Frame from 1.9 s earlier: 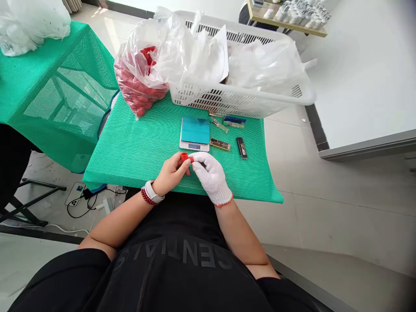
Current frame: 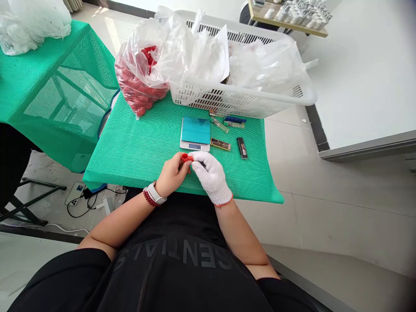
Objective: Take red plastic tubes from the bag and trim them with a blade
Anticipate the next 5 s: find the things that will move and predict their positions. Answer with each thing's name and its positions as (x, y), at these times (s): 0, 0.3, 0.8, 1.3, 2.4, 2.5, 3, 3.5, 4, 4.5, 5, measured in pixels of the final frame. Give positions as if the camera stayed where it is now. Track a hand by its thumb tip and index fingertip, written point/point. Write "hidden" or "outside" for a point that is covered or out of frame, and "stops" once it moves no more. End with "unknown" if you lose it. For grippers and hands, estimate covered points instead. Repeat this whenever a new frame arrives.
red plastic tube fitting: (186, 159) (187, 159) (185, 158) (186, 158) (187, 159) (186, 159) (189, 160) (189, 158) (188, 160) (187, 161) (191, 167)
left hand: (190, 161)/(189, 163) (193, 161)/(188, 168) (192, 158)/(185, 170) (193, 160)/(189, 166) (193, 161)/(187, 168) (192, 161)/(188, 167) (189, 158)/(187, 165) (189, 157)/(191, 160) (189, 157)/(186, 165) (188, 156)/(189, 164) (192, 160)/(187, 176)
right hand: (193, 162)/(189, 158) (194, 162)/(191, 160) (193, 165)/(191, 162) (194, 164)/(188, 162) (193, 164)/(190, 164) (193, 164)/(190, 164) (195, 162)/(192, 163) (195, 163)/(192, 164) (194, 163)/(192, 164) (192, 165)/(192, 169) (195, 164)/(195, 159)

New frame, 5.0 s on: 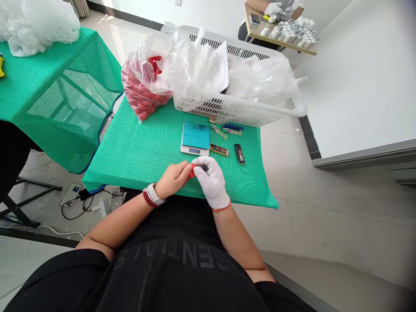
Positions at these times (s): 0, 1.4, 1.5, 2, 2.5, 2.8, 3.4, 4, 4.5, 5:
left hand: (192, 164)/(187, 179) (190, 163)/(188, 173) (190, 162)/(187, 174) (190, 163)/(188, 173) (190, 162)/(188, 173) (190, 163)/(188, 173) (190, 163)/(188, 173) (191, 162)/(188, 173) (190, 163)/(188, 173) (195, 167)/(192, 166)

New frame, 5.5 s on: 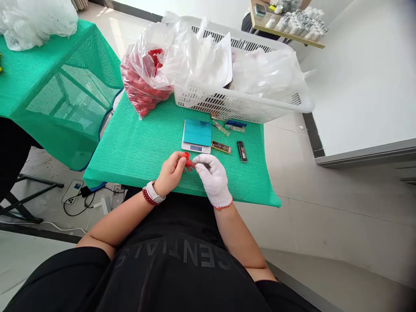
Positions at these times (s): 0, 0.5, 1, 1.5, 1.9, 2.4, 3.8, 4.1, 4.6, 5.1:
left hand: (188, 156)/(189, 161) (187, 157)/(189, 159) (192, 162)/(194, 160) (192, 159)/(191, 167) (191, 158)/(190, 169) (192, 159)/(188, 170) (192, 159)/(188, 170) (192, 161)/(191, 165) (192, 160)/(188, 169) (193, 161)/(192, 165)

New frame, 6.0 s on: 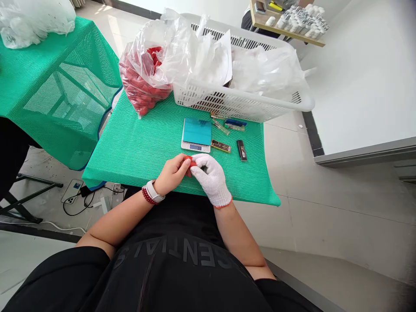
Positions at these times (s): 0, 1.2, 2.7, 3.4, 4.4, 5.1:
left hand: (192, 158)/(190, 168) (194, 162)/(191, 163) (193, 162)/(193, 159) (193, 160)/(189, 163) stops
right hand: (192, 167)/(196, 169) (195, 164)/(191, 158) (194, 164)/(190, 159) (194, 164)/(190, 160) stops

